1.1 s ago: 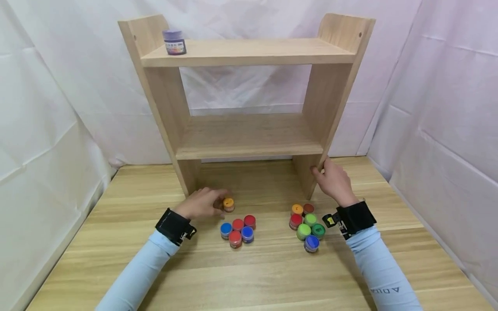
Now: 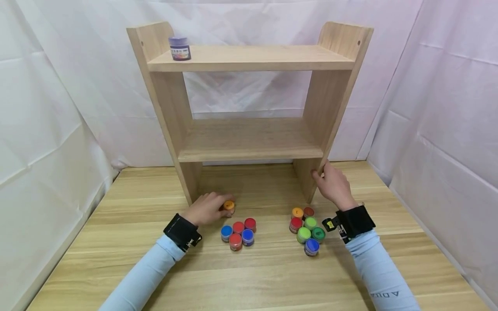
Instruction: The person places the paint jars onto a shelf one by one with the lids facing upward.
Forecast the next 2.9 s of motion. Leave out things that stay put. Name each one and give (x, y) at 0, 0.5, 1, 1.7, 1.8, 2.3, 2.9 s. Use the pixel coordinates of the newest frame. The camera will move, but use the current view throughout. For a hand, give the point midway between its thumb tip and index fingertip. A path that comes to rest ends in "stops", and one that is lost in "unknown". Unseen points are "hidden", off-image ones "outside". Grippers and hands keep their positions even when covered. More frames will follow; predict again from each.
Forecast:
orange paint jar: (229, 207) (230, 204) (233, 197) (234, 189) (233, 188) (233, 179) (232, 159)
left hand: (233, 211) (232, 207) (235, 199) (235, 192) (235, 190) (235, 181) (234, 161)

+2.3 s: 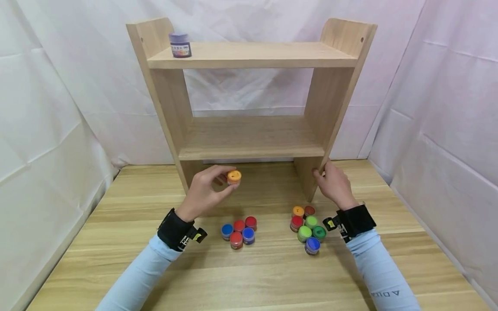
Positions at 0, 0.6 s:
orange paint jar: (234, 178) (232, 158)
left hand: (236, 180) (235, 160)

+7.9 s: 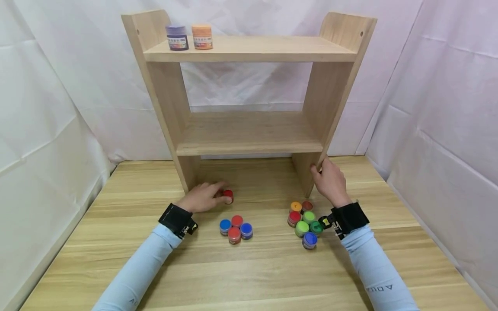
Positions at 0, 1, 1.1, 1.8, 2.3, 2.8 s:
crimson paint jar: (228, 196) (226, 192) (227, 190) (231, 183) (234, 169) (228, 142)
left hand: (229, 194) (230, 195) (230, 193) (234, 187) (237, 172) (233, 145)

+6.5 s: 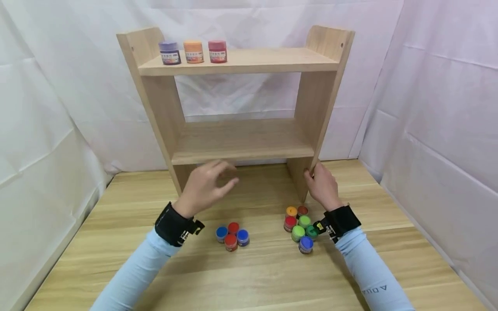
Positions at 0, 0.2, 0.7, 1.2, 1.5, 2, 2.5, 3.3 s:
bright red paint jar: (233, 229) (233, 229) (233, 229) (233, 225) (231, 221) (225, 210) (221, 204) (221, 205)

